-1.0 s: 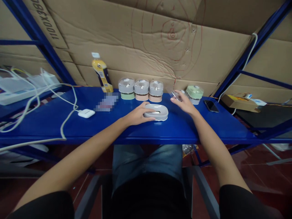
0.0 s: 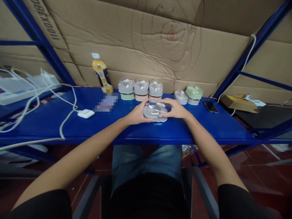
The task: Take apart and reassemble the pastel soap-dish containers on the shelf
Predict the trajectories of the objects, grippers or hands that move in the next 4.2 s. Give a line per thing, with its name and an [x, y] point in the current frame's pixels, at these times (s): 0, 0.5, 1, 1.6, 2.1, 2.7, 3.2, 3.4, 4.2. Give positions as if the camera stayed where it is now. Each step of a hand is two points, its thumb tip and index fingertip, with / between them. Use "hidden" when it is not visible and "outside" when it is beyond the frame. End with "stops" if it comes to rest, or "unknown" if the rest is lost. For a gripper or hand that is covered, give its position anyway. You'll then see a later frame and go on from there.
grey soap dish tray: [154, 113] [155, 114] [167, 109] [167, 100] [165, 97] stops
clear soap dish lid: [157, 108] [156, 110] [169, 106] [168, 97] [167, 94] hidden hidden hidden [168, 93]
grey soap dish tray: [156, 91] [156, 91] [156, 91] [156, 91] [156, 91] [155, 89] [161, 85] [158, 99] [153, 112]
clear soap dish lid: [156, 86] [156, 86] [156, 86] [156, 86] [156, 86] [155, 86] [161, 83] [158, 95] [159, 101]
left hand: [155, 122]/[151, 99] [155, 123]/[152, 99] [151, 114]/[149, 101] [151, 115]/[150, 103] [151, 115]/[150, 104] [151, 115]/[150, 105] [152, 114]/[149, 102] [150, 110]/[146, 96] [152, 119]/[152, 101]
right hand: [159, 117]/[154, 101] [154, 121]/[150, 105] [163, 116]/[171, 103] [160, 104]/[171, 97] [170, 99]/[170, 94] [153, 91]/[163, 85] [160, 87]/[167, 83] [163, 100]/[161, 93] [156, 109]/[155, 96]

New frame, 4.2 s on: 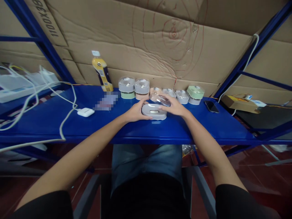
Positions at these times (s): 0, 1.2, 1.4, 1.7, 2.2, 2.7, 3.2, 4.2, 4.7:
grey soap dish tray: [154, 111] [152, 107] [154, 110] [154, 111] [154, 111] [181, 86] [181, 91] [183, 93] [183, 93]
clear soap dish lid: [161, 100] [169, 98] [159, 106] [154, 108] [154, 108] [181, 82] [181, 88] [184, 89] [184, 89]
pink soap dish tray: [155, 94] [155, 94] [155, 94] [155, 94] [155, 94] [155, 94] [155, 94] [150, 110] [154, 111]
clear soap dish lid: [156, 91] [156, 91] [156, 91] [156, 91] [156, 91] [156, 91] [156, 91] [150, 106] [165, 99]
left hand: [153, 119]/[152, 100] [150, 111]/[150, 102] [153, 117]/[152, 99] [154, 119]/[152, 100] [152, 119]/[151, 101] [150, 112]/[148, 99] [150, 112]/[149, 102] [152, 119]/[149, 96] [153, 118]/[155, 111]
right hand: [157, 108]/[156, 95] [164, 105]/[163, 94] [159, 114]/[154, 100] [154, 118]/[148, 103] [156, 119]/[150, 102] [175, 90]/[184, 82] [176, 89]/[186, 84] [149, 116]/[148, 100] [163, 106]/[163, 97]

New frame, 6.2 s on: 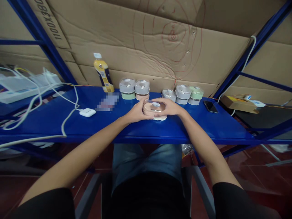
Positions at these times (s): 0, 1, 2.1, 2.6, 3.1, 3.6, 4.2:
pink soap dish tray: [154, 110] [156, 100] [155, 96] stops
clear soap dish lid: [155, 106] [156, 97] [155, 92] stops
grey soap dish tray: [142, 89] [142, 89] [141, 86] [148, 95] [151, 111] [153, 110] [142, 102]
clear soap dish lid: [142, 85] [142, 85] [141, 83] [149, 92] [152, 108] [168, 97] [166, 105]
left hand: [154, 118]/[151, 98] [144, 107]/[142, 99] [144, 106]/[142, 100] [145, 97]/[141, 93] [152, 121]/[152, 101] [153, 115]/[153, 111] [143, 106]/[141, 103]
right hand: [155, 116]/[150, 101] [161, 106]/[165, 98] [134, 89]/[141, 82] [154, 101]/[153, 89] [151, 122]/[147, 103] [161, 103]/[165, 93] [167, 114]/[166, 104]

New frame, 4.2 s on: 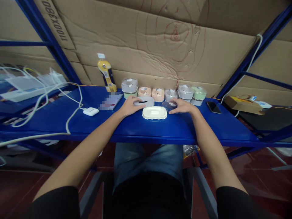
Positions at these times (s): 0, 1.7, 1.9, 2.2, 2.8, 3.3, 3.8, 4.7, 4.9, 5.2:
grey soap dish tray: [144, 102] [155, 111] [162, 96] [169, 89] [169, 91] [171, 91] stops
clear soap dish lid: [168, 105] [156, 108] [162, 93] [170, 84] [169, 86] stops
cream soap dish base: [155, 113] [160, 118] hidden hidden hidden hidden hidden hidden hidden hidden
pink soap dish tray: [145, 94] [145, 94] [145, 94] [145, 94] [144, 95] [152, 112] [155, 112] [142, 101] [142, 99] [154, 108]
clear soap dish lid: [145, 91] [145, 91] [145, 91] [145, 91] [144, 92] [152, 109] [160, 100] [172, 107] [172, 107] [173, 97]
left hand: [145, 106]/[143, 103] [154, 119]/[153, 98] [151, 109]/[147, 93] [150, 108]/[149, 98] [151, 107]/[151, 96] [153, 121]/[154, 107] [155, 120]/[154, 101] [143, 105]/[141, 103] [144, 104]/[141, 101] [153, 115]/[152, 104]
right hand: [169, 114]/[168, 104] [158, 121]/[153, 102] [160, 104]/[163, 90] [162, 86]/[174, 80] [159, 89]/[165, 85] [150, 121]/[148, 99] [159, 106]/[160, 97] [169, 114]/[171, 104] [169, 113]/[172, 103] [168, 105]/[170, 93]

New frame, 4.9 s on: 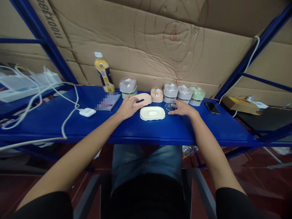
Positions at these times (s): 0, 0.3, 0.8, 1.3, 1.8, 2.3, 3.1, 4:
pink soap dish tray: [141, 100] [153, 109] [154, 111] [153, 110] [153, 111] [139, 102] [142, 95] [142, 95]
clear soap dish lid: [171, 107] [172, 97] [154, 107] [154, 107] [153, 108] [138, 99] [142, 91] [142, 91]
cream soap dish base: [152, 113] [152, 113] [157, 118] [158, 117] [158, 117] hidden hidden hidden
grey soap dish tray: [128, 87] [128, 87] [128, 87] [128, 87] [128, 87] [128, 87] [129, 86] [154, 112]
clear soap dish lid: [128, 83] [128, 83] [128, 83] [128, 83] [128, 83] [128, 83] [129, 83] [155, 109]
left hand: [143, 105]/[140, 101] [152, 116]/[151, 104] [156, 119]/[150, 98] [156, 118]/[150, 99] [156, 118]/[150, 100] [143, 108]/[131, 99] [138, 87]/[120, 80] [154, 121]/[155, 101]
right hand: [168, 114]/[171, 103] [167, 105]/[169, 94] [154, 118]/[148, 103] [153, 117]/[145, 104] [154, 118]/[148, 103] [157, 108]/[158, 101] [157, 109]/[158, 105] [152, 122]/[150, 102]

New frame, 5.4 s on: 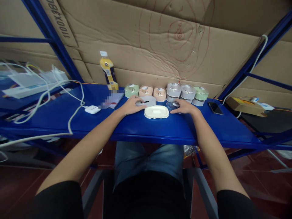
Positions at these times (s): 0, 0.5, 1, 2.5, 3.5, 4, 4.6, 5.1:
grey soap dish tray: [146, 102] [152, 104] [157, 109] [162, 89] stops
clear soap dish lid: [172, 105] [173, 102] [159, 105] [162, 85] stops
green soap dish tray: [132, 92] [132, 92] [132, 92] [132, 92] [136, 83] [161, 111] [159, 110] [151, 98]
clear soap dish lid: [132, 88] [132, 88] [132, 88] [132, 88] [132, 81] [160, 108] [173, 100] [176, 103]
cream soap dish base: hidden hidden hidden hidden hidden [164, 120] [160, 115] [160, 115]
left hand: [146, 107]/[144, 104] [152, 110]/[152, 102] [158, 117]/[157, 99] [165, 89]/[153, 80] [141, 80]/[127, 80] [155, 121]/[162, 99] [155, 118]/[159, 109] [147, 104]/[148, 100]
right hand: [170, 113]/[171, 103] [169, 109]/[172, 99] [158, 116]/[155, 100] [180, 87]/[173, 92] [179, 87]/[172, 93] [158, 120]/[154, 101] [167, 106]/[169, 100] [173, 108]/[176, 102]

